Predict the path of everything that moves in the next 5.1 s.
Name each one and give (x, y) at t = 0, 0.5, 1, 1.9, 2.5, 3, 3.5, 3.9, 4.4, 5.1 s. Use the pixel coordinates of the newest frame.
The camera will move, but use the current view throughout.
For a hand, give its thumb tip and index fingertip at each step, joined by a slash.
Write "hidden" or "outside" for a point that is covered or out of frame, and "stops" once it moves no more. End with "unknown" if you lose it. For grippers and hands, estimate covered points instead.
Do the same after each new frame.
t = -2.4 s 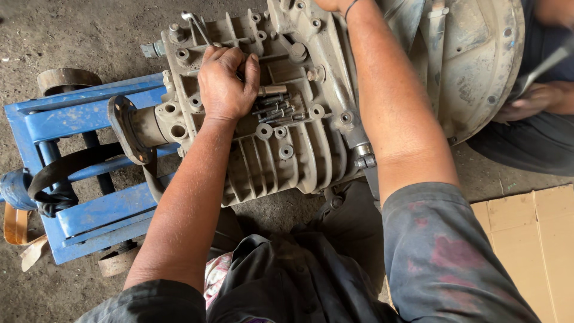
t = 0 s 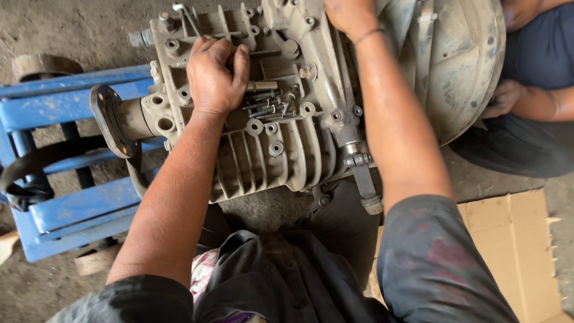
L-shaped metal socket wrench: (195, 27) outside outside outside (260, 4) (235, 42) (225, 42) (223, 27) stops
left hand: (241, 48)/(232, 61) outside/(178, 0) outside outside outside (216, 26)/(232, 24) (206, 20)/(227, 26) (193, 18)/(214, 19) stops

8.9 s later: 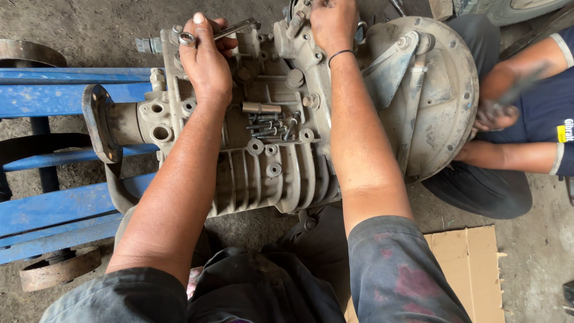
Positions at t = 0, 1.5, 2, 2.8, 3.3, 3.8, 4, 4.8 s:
L-shaped metal socket wrench: (222, 32) (222, 38) (232, 38) outside (300, 5) outside (242, 9) (247, 18)
long steel bolt: hidden (332, 32) (284, 94) stops
left hand: (198, 21)/(220, 29) (203, 25)/(218, 32) (197, 20)/(213, 30) outside outside outside/(259, 2) (231, 5)/(236, 13) (246, 17)/(244, 25)
right hand: outside/(320, 4) (317, 42)/(322, 42) (334, 38)/(340, 43) (353, 14)/(354, 10) (353, 16)/(352, 11) (349, 21)/(349, 25) (341, 18)/(351, 27) (341, 11)/(342, 10)

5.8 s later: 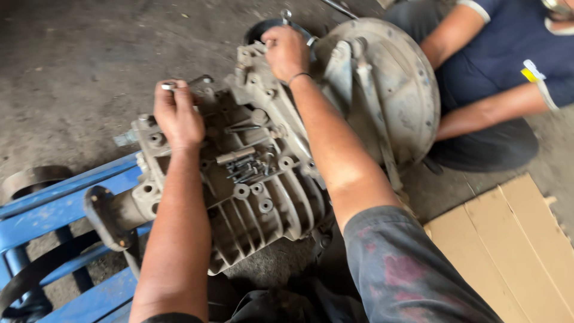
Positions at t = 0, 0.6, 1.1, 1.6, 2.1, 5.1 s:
right hand: (268, 38)/(265, 38) (273, 41)/(281, 42) (273, 41)/(272, 37) (272, 42)/(271, 42) (270, 39)/(273, 36) unknown

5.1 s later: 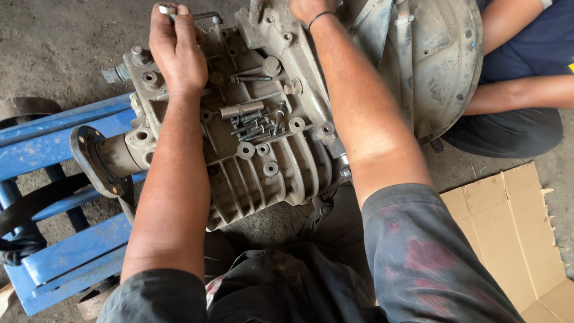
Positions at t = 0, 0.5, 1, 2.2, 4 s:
long steel bolt: hidden (280, 53) (258, 90) stops
left hand: (182, 10)/(187, 16) (180, 6)/(184, 13) (175, 8)/(180, 20) (178, 7)/(183, 21) (171, 8)/(177, 23)

